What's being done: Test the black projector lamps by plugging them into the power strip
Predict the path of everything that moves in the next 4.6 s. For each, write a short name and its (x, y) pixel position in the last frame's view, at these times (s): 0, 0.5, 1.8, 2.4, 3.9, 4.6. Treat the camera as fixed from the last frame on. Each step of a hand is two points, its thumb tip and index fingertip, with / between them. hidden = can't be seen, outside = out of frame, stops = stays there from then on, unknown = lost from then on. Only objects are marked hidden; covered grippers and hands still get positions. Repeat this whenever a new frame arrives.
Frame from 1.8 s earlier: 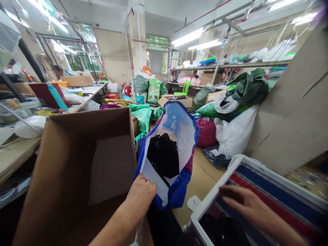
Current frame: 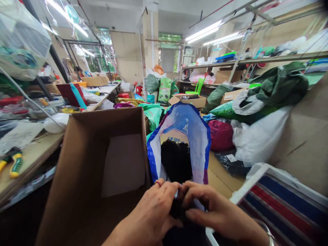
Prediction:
black projector lamp: (179, 217) (175, 214) (179, 230) (174, 241) (167, 229) (175, 229)
left hand: (173, 215)/(181, 198) (161, 220)/(156, 218) outside/(166, 236) outside (159, 224)/(158, 216) (169, 224)/(167, 213)
right hand: (186, 208)/(188, 203) (169, 176)/(169, 169) (187, 151)/(190, 153) (174, 188)/(172, 184) (197, 186)/(191, 185) (185, 176)/(168, 161)

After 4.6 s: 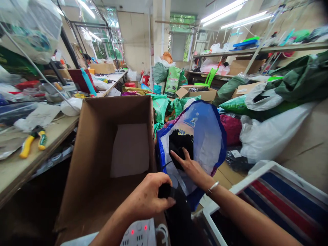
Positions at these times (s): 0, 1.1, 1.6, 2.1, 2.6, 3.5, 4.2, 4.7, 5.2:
black projector lamp: (177, 208) (177, 218) (175, 227) (165, 234) (156, 215) (143, 207) outside outside (92, 221)
left hand: (172, 204)/(171, 195) (167, 219)/(165, 211) (163, 238)/(166, 222) outside/(159, 231) (127, 190)/(127, 187) (113, 196)/(114, 197) (36, 218)/outside outside (104, 232)/outside
right hand: (189, 166)/(173, 152) (185, 182)/(182, 159) (192, 168)/(184, 152) (197, 170)/(194, 162) (182, 194)/(178, 182) (172, 203)/(164, 168) (173, 194)/(170, 195) (154, 207)/(157, 209) (152, 211)/(159, 216)

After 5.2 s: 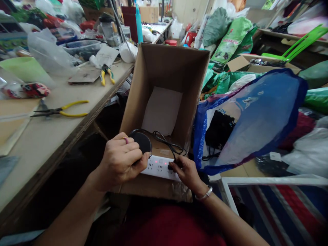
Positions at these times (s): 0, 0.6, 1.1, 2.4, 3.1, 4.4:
black projector lamp: (139, 146) (150, 136) (147, 131) (159, 138) (151, 141) (150, 140)
left hand: (146, 155)/(136, 165) (148, 139)/(139, 152) (155, 143)/(146, 147) (158, 141)/(148, 136) (147, 139)/(141, 140) (148, 138)/(140, 139)
right hand: (172, 162)/(176, 167) (169, 171)/(169, 174) (168, 171)/(168, 171) (160, 148)/(167, 155) (161, 159)/(164, 159) (165, 172)/(165, 166)

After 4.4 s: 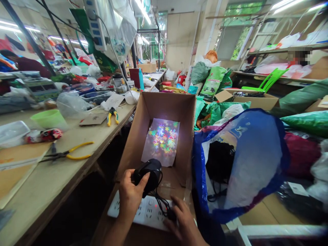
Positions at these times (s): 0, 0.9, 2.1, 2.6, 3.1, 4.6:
black projector lamp: (150, 175) (179, 198) (199, 240) outside (182, 229) (198, 229)
left hand: (147, 172)/(139, 173) (178, 224)/(173, 223) outside outside/(199, 235) (171, 221)/(168, 199) (166, 180)/(178, 198)
right hand: (169, 219)/(168, 209) (191, 192)/(180, 188) (231, 238)/(196, 197) outside/(191, 210) (225, 240)/(192, 196) outside/(218, 204)

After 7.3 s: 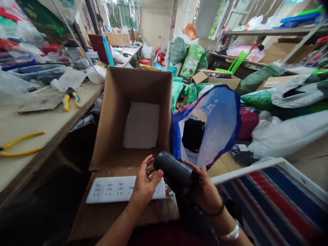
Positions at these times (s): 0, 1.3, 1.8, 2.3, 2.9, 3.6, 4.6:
black projector lamp: (174, 172) (166, 181) (153, 179) (131, 161) (116, 149) (127, 151) (126, 157)
left hand: (161, 170)/(153, 157) (161, 201)/(160, 176) (133, 178)/(135, 158) (78, 151)/(99, 149) (78, 150)/(90, 151) (95, 150)/(105, 153) (97, 146)/(103, 154)
right hand: (201, 163)/(185, 163) (184, 179)/(174, 159) (184, 204)/(170, 190) (185, 210)/(183, 212) (160, 181)/(162, 182) (160, 189)/(157, 191) (156, 190)/(153, 190)

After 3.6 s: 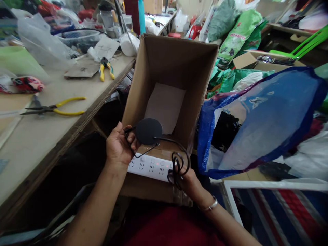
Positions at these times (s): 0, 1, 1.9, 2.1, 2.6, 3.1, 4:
black projector lamp: (149, 132) (147, 138) (164, 149) (168, 156) (183, 172) (187, 170) (182, 177)
left hand: (121, 124)/(129, 129) (123, 121)/(128, 130) (156, 149)/(155, 156) (170, 170)/(169, 171) (206, 215)/(194, 210) (185, 193)/(195, 186) (185, 195)/(176, 159)
right hand: (172, 174)/(170, 175) (167, 173)/(165, 172) (180, 176)/(176, 161) unknown

